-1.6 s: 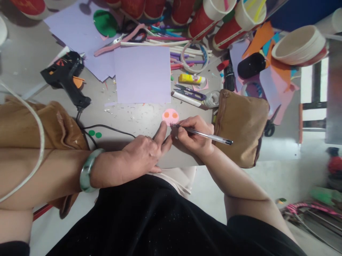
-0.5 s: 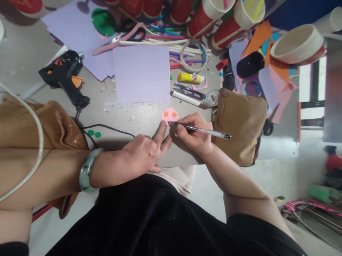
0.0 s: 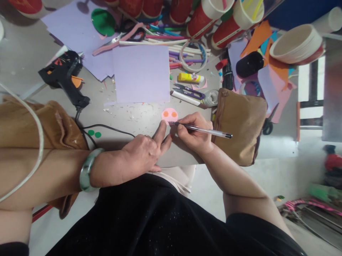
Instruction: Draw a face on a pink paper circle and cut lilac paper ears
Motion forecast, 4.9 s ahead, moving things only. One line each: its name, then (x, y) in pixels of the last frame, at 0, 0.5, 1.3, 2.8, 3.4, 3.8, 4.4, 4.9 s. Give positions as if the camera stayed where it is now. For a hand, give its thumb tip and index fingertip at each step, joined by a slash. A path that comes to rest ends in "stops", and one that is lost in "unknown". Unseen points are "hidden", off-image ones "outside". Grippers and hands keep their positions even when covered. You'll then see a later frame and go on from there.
clear ballpoint pen: (203, 130) (206, 131) (205, 131) (214, 132) (219, 115) (229, 116) (213, 103) (182, 124)
left hand: (160, 170)/(172, 136) (159, 170)/(172, 136) (158, 170)/(171, 137) (161, 169)/(171, 134) (165, 163)/(168, 131) (166, 158)/(166, 132) (165, 153)/(164, 129) (186, 156)/(168, 157)
right hand: (178, 124)/(180, 125) (180, 124)/(183, 124) (182, 124)/(184, 126) (194, 121)/(196, 120) (202, 108)/(205, 109) (218, 108)/(218, 107) (215, 100)/(210, 93) (180, 136)/(171, 122)

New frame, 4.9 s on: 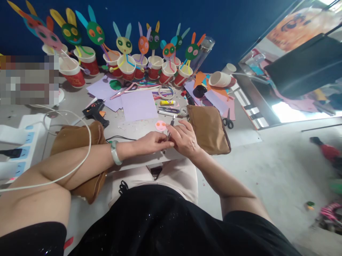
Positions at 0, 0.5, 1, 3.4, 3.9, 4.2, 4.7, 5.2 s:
clear ballpoint pen: (170, 130) (167, 131) (163, 124) hidden (169, 114) stops
left hand: (175, 144)/(165, 149) (170, 140)/(165, 147) (169, 132)/(161, 142) (165, 150)/(164, 152) stops
right hand: (169, 135)/(162, 127) (185, 101)/(183, 97) (163, 131)/(156, 125) (118, 83)/(121, 87) (170, 92)/(174, 91) (181, 99)/(184, 103) (182, 98)/(185, 104) (179, 102)/(182, 105)

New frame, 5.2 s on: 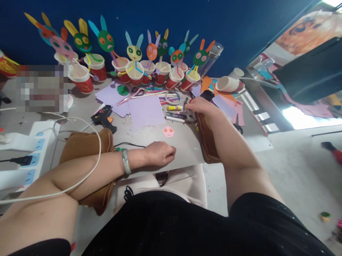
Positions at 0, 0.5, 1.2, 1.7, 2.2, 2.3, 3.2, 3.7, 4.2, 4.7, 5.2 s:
large lilac paper sheet: (147, 112) (147, 112) (147, 112) (143, 112) (147, 111) (147, 111) (144, 111) (132, 128) stops
brown fabric pouch: (209, 141) (209, 141) (209, 141) (209, 141) (209, 141) (209, 141) (209, 141) (209, 141) (209, 141) (209, 141) (222, 135)
right hand: (186, 108)/(190, 111) (186, 104)/(190, 104) (168, 108)/(167, 108) (138, 113)/(134, 109) (193, 102)/(193, 102) (198, 102)/(198, 102) (151, 113)/(158, 109) (145, 123)/(148, 124) (147, 126)/(148, 126) (159, 117)/(157, 116) (196, 131)/(200, 122)

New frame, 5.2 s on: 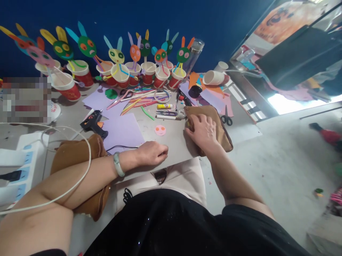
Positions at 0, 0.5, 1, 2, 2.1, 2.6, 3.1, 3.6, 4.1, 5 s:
brown fabric pouch: (209, 128) (218, 126) (214, 127) (204, 131) stops
small black and red tool: (185, 100) (185, 100) (185, 100) (185, 100) (185, 100) (184, 95) (188, 91) (193, 88) (187, 95) (186, 94)
right hand: (187, 127)/(190, 118) (226, 125)/(225, 120) (217, 126)/(221, 110) (188, 115)/(184, 113) (189, 108)/(187, 106) (187, 101)/(189, 101) (188, 99)/(190, 100) (191, 95)/(194, 95) (187, 101)/(190, 100) (186, 100)/(189, 101)

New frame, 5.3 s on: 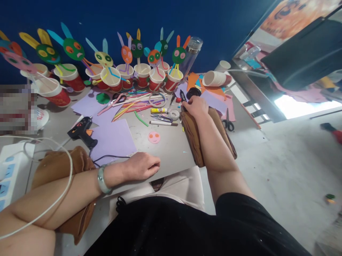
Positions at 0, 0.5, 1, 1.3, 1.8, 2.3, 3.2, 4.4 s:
left hand: (157, 168)/(155, 171) (156, 164)/(154, 167) (155, 157)/(153, 158) (155, 156)/(153, 157) (151, 157)/(151, 158) (152, 157)/(151, 158) (152, 157)/(151, 159) (154, 158)/(152, 149)
right hand: (183, 103)/(187, 104) (183, 103)/(187, 104) (182, 103)/(186, 104) (182, 101)/(187, 104) (185, 100)/(187, 103) (185, 101)/(187, 103) (184, 101)/(187, 104) (183, 97)/(182, 98)

